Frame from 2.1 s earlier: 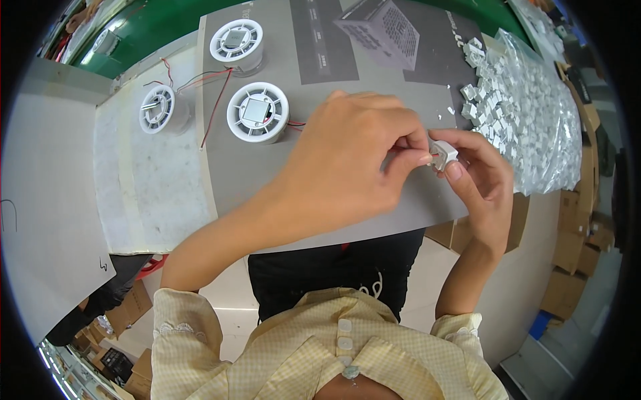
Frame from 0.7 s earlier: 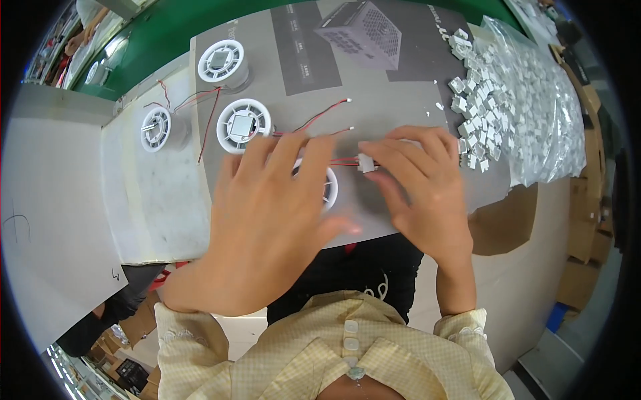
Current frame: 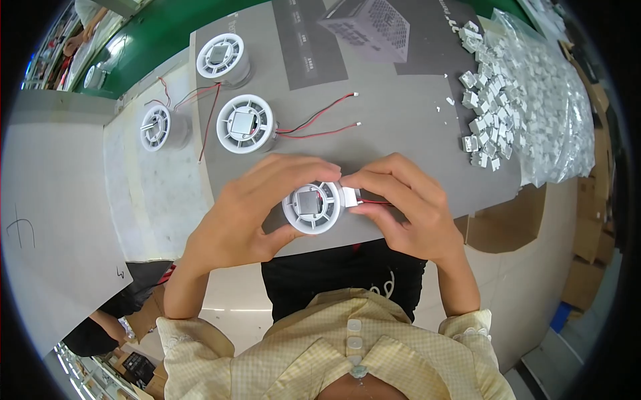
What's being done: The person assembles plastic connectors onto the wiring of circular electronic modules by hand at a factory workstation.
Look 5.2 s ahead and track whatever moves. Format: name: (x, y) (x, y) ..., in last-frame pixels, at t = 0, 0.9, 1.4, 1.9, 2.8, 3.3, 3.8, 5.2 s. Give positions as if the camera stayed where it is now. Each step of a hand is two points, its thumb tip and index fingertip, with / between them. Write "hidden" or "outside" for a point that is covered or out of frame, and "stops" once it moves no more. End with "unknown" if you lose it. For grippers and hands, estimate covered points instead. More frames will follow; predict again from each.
round white module with wires: (311, 205) (92, 69) (94, 83) (94, 83) (94, 83) (94, 83) (94, 83) hidden
small white plastic connector: (351, 197) (129, 45) hidden hidden hidden hidden hidden hidden
round white module with wires: hidden outside outside outside (359, 226) (360, 210) (337, 197) (337, 197)
small white plastic connector: hidden hidden hidden hidden hidden hidden (463, 74) (458, 123)
left hand: (311, 229)/(332, 172) (123, 72)/(113, 46) (149, 22)/outside outside (354, 232)/(345, 175) (366, 224)/(354, 176) (337, 184)/(361, 162) (428, 120)/(426, 108)
right hand: (355, 206)/(349, 181) (443, 160)/(451, 118) (445, 158)/(446, 127) (442, 160)/(442, 129) (353, 251)/(353, 205) (377, 221)/(389, 168) (463, 77)/(464, 61) (451, 136)/(456, 103)

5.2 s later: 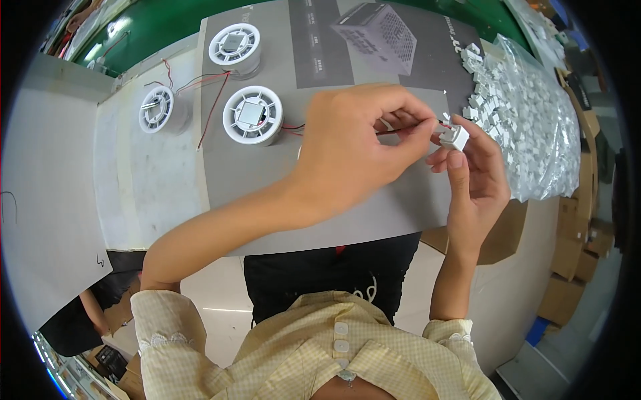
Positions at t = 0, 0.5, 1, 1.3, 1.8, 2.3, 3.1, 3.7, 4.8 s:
small white plastic connector: (454, 137) (459, 146) (453, 156) (447, 146) (451, 150) (443, 138) (439, 145) (441, 148) (437, 144)
left hand: (429, 131)/(428, 120) (428, 152)/(432, 142) (419, 155)/(428, 145) (424, 147)/(426, 135) (432, 152)/(428, 147) (431, 136)/(424, 134) (427, 145)/(423, 136) (426, 154)/(418, 145) (418, 143)/(414, 137)
right hand: (447, 148)/(454, 118) (463, 152)/(457, 126) (456, 158)/(438, 144) (444, 160)/(445, 131) (440, 156)/(442, 131) (435, 144)/(446, 123) (452, 141)/(425, 128) (442, 148)/(427, 141) (444, 147)/(427, 133)

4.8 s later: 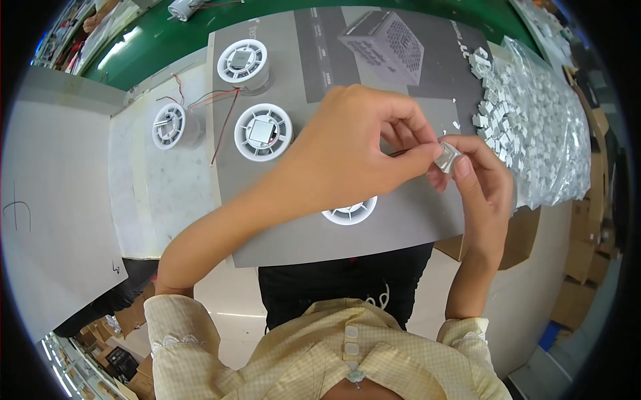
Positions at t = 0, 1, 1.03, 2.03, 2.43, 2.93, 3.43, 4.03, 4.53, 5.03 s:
small white plastic connector: (447, 157) (450, 148) (450, 145) (426, 136) (427, 140) (427, 133) (417, 128) (416, 131) (418, 137) (443, 161)
round white module with wires: (181, 9) (181, 9) (181, 9) (181, 9) (167, 11) (75, 129) (134, 201) (132, 188) (126, 197) (126, 197)
round white module with wires: hidden hidden hidden (187, 1) outside (102, 82) (160, 171) (156, 163) stops
left hand: (428, 157)/(424, 151) (435, 164)/(431, 158) (435, 161)/(430, 157) (153, 24)/outside (174, 17)/outside (92, 127)/(93, 81) (145, 205)/(142, 156) (113, 189)/(117, 184) (380, 179)/(360, 129) (424, 151)/(399, 156)
right hand: (454, 160)/(437, 145) (454, 152)/(445, 154) (451, 150)/(443, 147) (429, 139)/(425, 126) (428, 145)/(426, 131) (429, 139)/(424, 127) (420, 131)/(415, 120) (418, 133)/(414, 122) (421, 147)/(416, 125) (440, 170)/(440, 145)

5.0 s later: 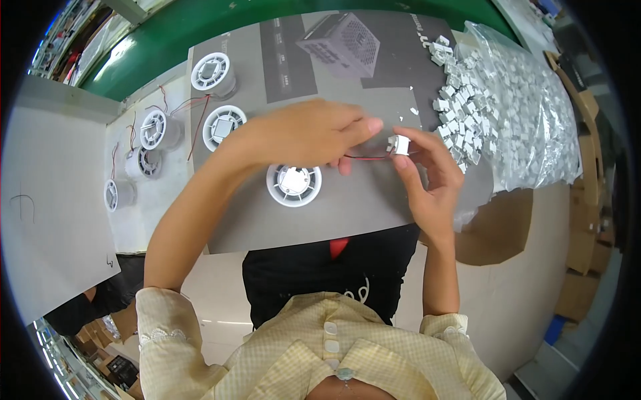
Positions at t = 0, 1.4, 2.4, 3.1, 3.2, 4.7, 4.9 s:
round white module with wires: (293, 182) hidden hidden hidden hidden hidden (311, 194)
small white plastic connector: (399, 145) (397, 156) (393, 157) (391, 157) (391, 160) (374, 168) (361, 179)
left hand: (374, 136)/(355, 144) (371, 152)/(375, 142) (376, 158)/(369, 108) (368, 153)/(372, 121) (369, 155)/(375, 124) (326, 211)/(320, 169) (313, 219)/(324, 168)
right hand: (396, 154)/(395, 131) (394, 167)/(395, 136) (384, 174)/(389, 141) (389, 159)/(381, 138) (389, 159)/(381, 139) (383, 181)/(378, 156) (374, 190)/(363, 166)

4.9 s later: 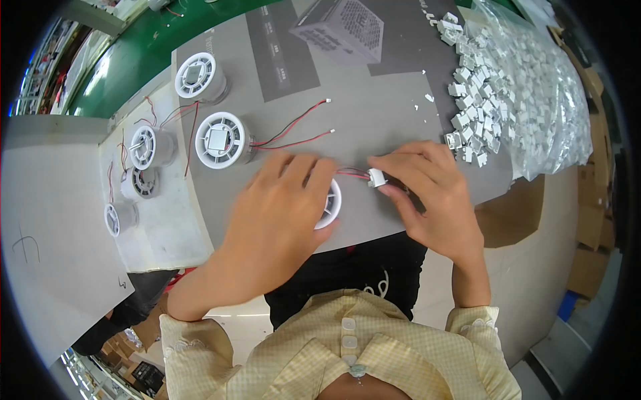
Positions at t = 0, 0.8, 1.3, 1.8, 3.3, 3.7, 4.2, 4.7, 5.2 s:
round white module with wires: (324, 203) (314, 206) (93, 75) (80, 105) stops
small white plastic connector: (377, 178) (349, 200) (125, 38) hidden hidden hidden hidden hidden hidden
round white module with wires: hidden hidden (134, 12) (134, 12) (339, 225) (287, 187) (262, 186) (236, 185) (236, 185)
small white plastic connector: hidden hidden hidden hidden hidden hidden hidden (414, 93) (387, 131)
left hand: (328, 226)/(336, 171) (321, 231)/(328, 171) (124, 93)/(101, 53) (124, 57)/(105, 59) (319, 231)/(352, 234) (289, 222)/(301, 198) (296, 186)/(308, 170) (323, 174)/(349, 155) (344, 138)/(338, 138)
right hand: (391, 189)/(379, 164) (359, 208)/(347, 185) (410, 166)/(415, 111) (390, 156)/(383, 129) (352, 197)/(336, 162) (346, 162)/(358, 114) (457, 92)/(464, 80) (410, 106)/(423, 77) (390, 145)/(388, 114)

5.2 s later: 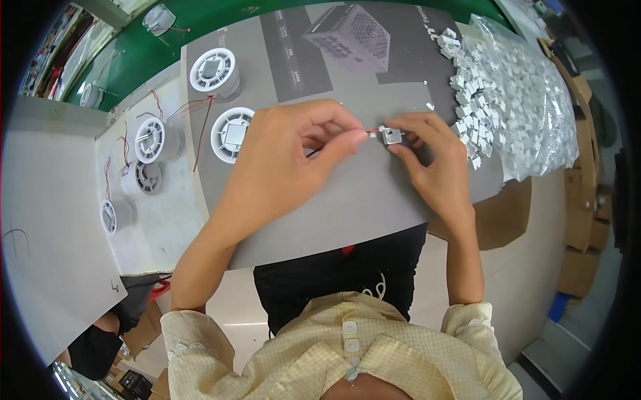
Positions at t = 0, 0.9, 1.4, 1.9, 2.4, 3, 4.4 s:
small white plastic connector: (392, 136) (404, 133) (409, 133) (403, 133) (403, 133) (404, 137) (362, 157)
left hand: (360, 138)/(352, 139) (365, 130)/(362, 127) (372, 148)/(370, 148) (372, 146)/(369, 148) (369, 142)/(365, 137) (373, 144)/(373, 142) (333, 187)/(338, 135)
right hand: (394, 149)/(394, 120) (395, 145)/(401, 117) (422, 136)/(399, 105) (403, 143)/(399, 104) (398, 148)/(399, 108) (393, 157)/(397, 116) (375, 170)/(364, 140)

